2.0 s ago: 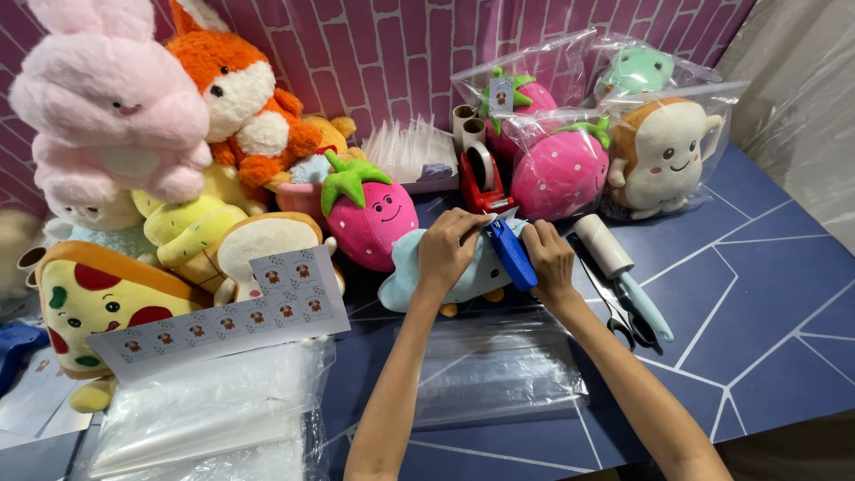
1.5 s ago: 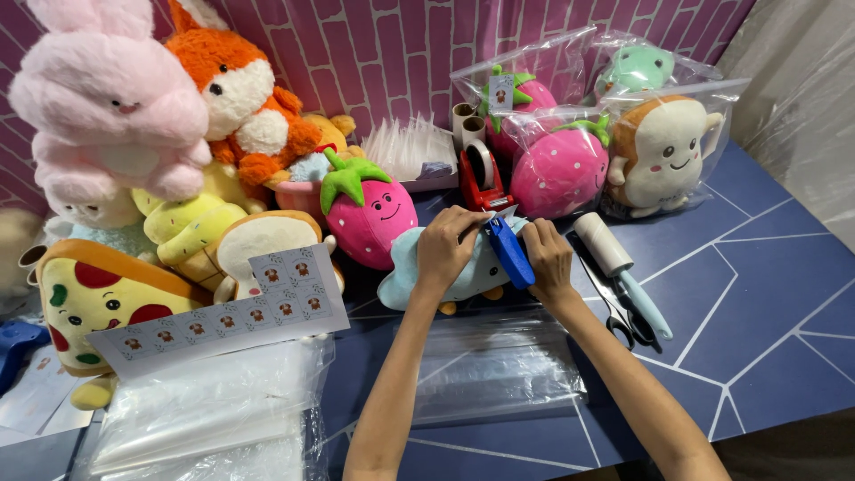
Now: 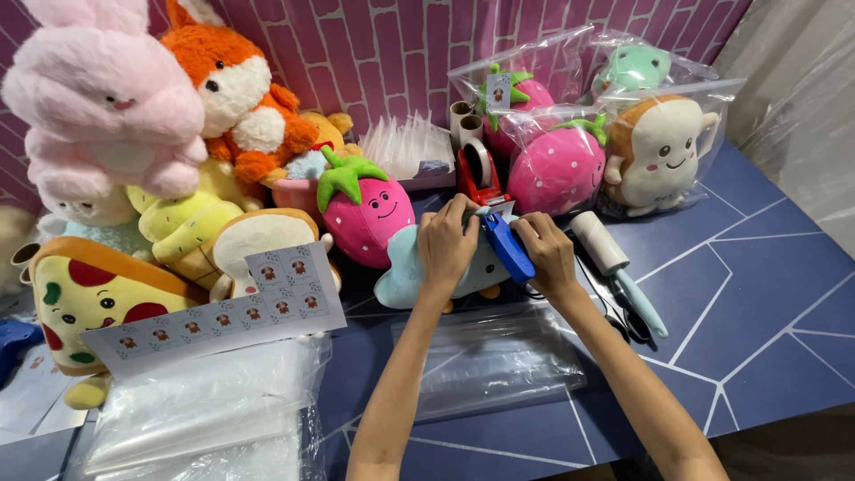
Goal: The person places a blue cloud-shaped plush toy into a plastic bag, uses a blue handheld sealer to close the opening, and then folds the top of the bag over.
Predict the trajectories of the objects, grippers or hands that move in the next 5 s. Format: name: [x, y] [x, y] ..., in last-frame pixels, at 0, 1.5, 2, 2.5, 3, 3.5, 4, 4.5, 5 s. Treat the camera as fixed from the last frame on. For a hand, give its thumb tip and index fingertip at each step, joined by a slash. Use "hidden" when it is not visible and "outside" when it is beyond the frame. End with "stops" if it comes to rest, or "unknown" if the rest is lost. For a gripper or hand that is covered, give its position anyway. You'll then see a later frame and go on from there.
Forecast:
blue tagging gun: [508, 247] [552, 251] [605, 227] [597, 246] [573, 256] [573, 244] [566, 250] [561, 249] [556, 269]
left hand: [476, 218]/[476, 213] [470, 214]/[470, 210] [475, 209]/[479, 196] [485, 211]/[477, 201] [483, 210]/[479, 199] [483, 209]/[478, 197] [484, 210]/[478, 198] [484, 208]/[470, 206] [453, 217]/[457, 201]
right hand: [509, 235]/[513, 229] [534, 249]/[543, 243] [575, 232]/[593, 237] [584, 250]/[600, 234] [561, 257]/[577, 244] [567, 243]/[580, 229] [565, 252]/[583, 224] [557, 267]/[565, 244] [516, 209]/[510, 194]

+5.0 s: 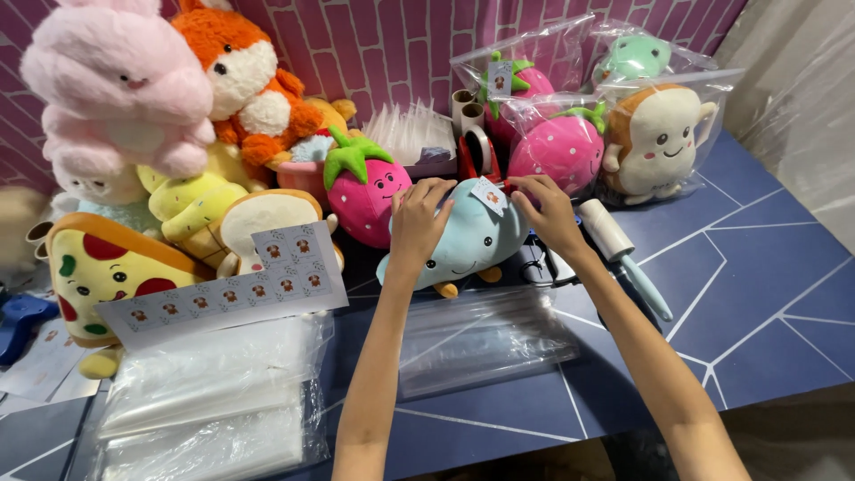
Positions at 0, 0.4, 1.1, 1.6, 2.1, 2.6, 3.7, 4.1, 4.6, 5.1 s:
clear plastic bag: [484, 342] [484, 342] [484, 342] [487, 340] [470, 304] [472, 280] [502, 346] [487, 359] [454, 361] [446, 350]
left hand: [452, 201]/[456, 184] [400, 227]/[377, 218] [419, 235]/[391, 229] [407, 238]/[376, 212] [430, 295]/[431, 286] [409, 295]/[415, 284] [434, 293]/[441, 278] [412, 278]/[412, 266] [390, 257]/[376, 255] [377, 258]/[367, 249]
right hand: [513, 194]/[508, 179] [475, 201]/[489, 187] [526, 202]/[525, 187] [517, 300]/[517, 293] [519, 261]/[518, 222] [527, 272]/[529, 263] [608, 236]/[578, 251] [527, 237]/[517, 219] [512, 249]/[504, 255] [513, 250]/[511, 252]

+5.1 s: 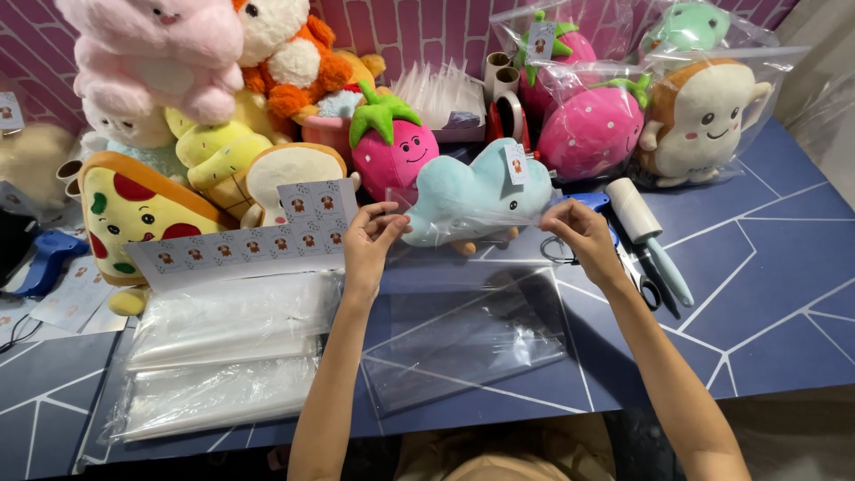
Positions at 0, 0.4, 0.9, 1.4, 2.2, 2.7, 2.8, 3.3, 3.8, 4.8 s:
light blue cloud plush toy: [477, 195] [477, 195] [477, 195] [478, 194] [510, 183] [599, 108] [604, 99] [580, 112] [580, 94] [553, 103]
clear plastic bag: [468, 314] [457, 296] [454, 319] [451, 306] [449, 307] [466, 299] [469, 298] stops
left hand: [405, 217]/[396, 207] [376, 177]/[372, 174] [407, 211]/[404, 206] [409, 217]/[402, 205] [412, 223]/[403, 203] [435, 213]/[431, 195] stops
right hand: [544, 220]/[541, 221] [562, 187]/[560, 192] [545, 217]/[530, 218] [541, 184]/[550, 166] [559, 178]/[586, 144] [684, 99]/[716, 67] [690, 83]/[709, 56] [655, 69]/[663, 33] [661, 50]/[679, 10] [619, 57]/[637, 9]

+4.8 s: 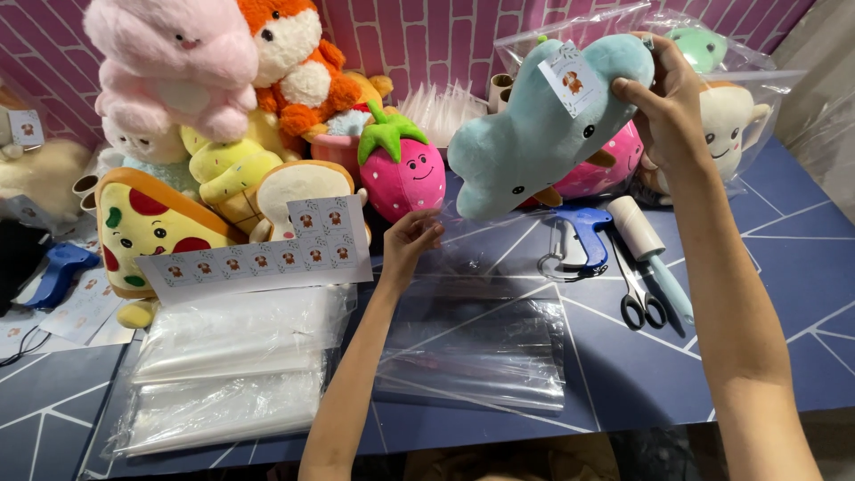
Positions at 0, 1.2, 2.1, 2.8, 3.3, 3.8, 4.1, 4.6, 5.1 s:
light blue cloud plush toy: [550, 126] [529, 146] [517, 168] [508, 184] [490, 181] [485, 173] [491, 180] [492, 214] [499, 214]
clear plastic bag: [473, 314] [476, 313] [480, 316] [488, 319] [490, 313] [490, 315] [484, 301] [499, 293] [495, 289]
left hand: [440, 229]/[439, 212] [441, 224]/[431, 199] [455, 229]/[454, 211] [486, 254]/[472, 212] [467, 237]/[454, 208] [468, 229]/[445, 198] [459, 235]/[444, 199] [456, 217]/[439, 194] [464, 197]/[446, 169]
right hand: [613, 84]/[629, 39] [573, 106]/[588, 61] [548, 123]/[552, 76] [524, 135]/[522, 93] [508, 140]/[503, 87] [526, 220]/[512, 186] [548, 191]/[524, 187] [560, 177]/[535, 184] [564, 164]/[541, 183]

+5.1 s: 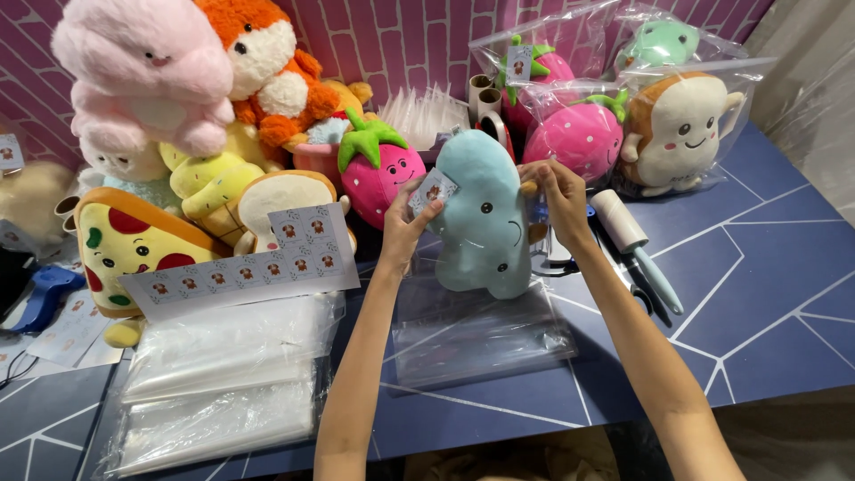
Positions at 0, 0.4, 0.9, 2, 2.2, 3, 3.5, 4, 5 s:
light blue cloud plush toy: [481, 215] [480, 221] [484, 228] [582, 175] [580, 194] [515, 262] [503, 268] [487, 277] [470, 290]
clear plastic bag: [481, 290] [480, 290] [486, 290] [496, 258] [482, 264] [499, 284] [498, 287] [488, 293] [486, 300]
left hand: [445, 200]/[427, 173] [435, 198]/[424, 177] [439, 198]/[428, 179] [393, 279]/[398, 236] [369, 260]/[369, 221] [461, 324]/[451, 250] [463, 327]/[458, 250] [475, 331]/[472, 257] [451, 337]/[447, 256]
right hand: [541, 163]/[521, 182] [531, 159]/[540, 175] [515, 140]/[498, 129] [653, 131]/[628, 120] [658, 155]/[639, 148] [589, 253]/[603, 269] [575, 261]/[594, 272] [561, 274]/[562, 281] [564, 302]/[550, 275]

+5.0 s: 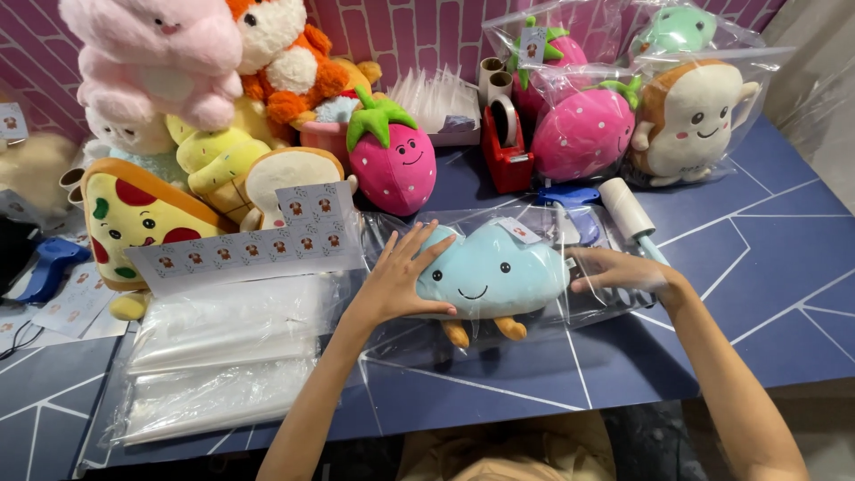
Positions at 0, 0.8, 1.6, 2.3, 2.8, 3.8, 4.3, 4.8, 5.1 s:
light blue cloud plush toy: [478, 273] [446, 278] [435, 279] [435, 281] [430, 281] [451, 273] [457, 278] [497, 231] [482, 202]
clear plastic bag: [494, 283] [483, 284] [479, 285] [484, 285] [477, 282] [480, 274] [486, 271] [519, 201] [496, 169]
left hand: [459, 318]/[457, 237] [463, 314]/[461, 231] [415, 267]/[412, 225] [423, 311]/[419, 244] [398, 225]/[403, 223] [427, 201]/[428, 193] [490, 201]/[468, 197] [450, 162]/[451, 151] [429, 156]/[430, 153]
right hand: [572, 287]/[558, 261] [541, 298]/[524, 274] [525, 282]/[517, 267] [544, 269]/[527, 270] [638, 332]/[622, 362] [589, 270]/[566, 269] [561, 261]/[543, 250] [610, 139]/[584, 122] [599, 91]/[568, 80]

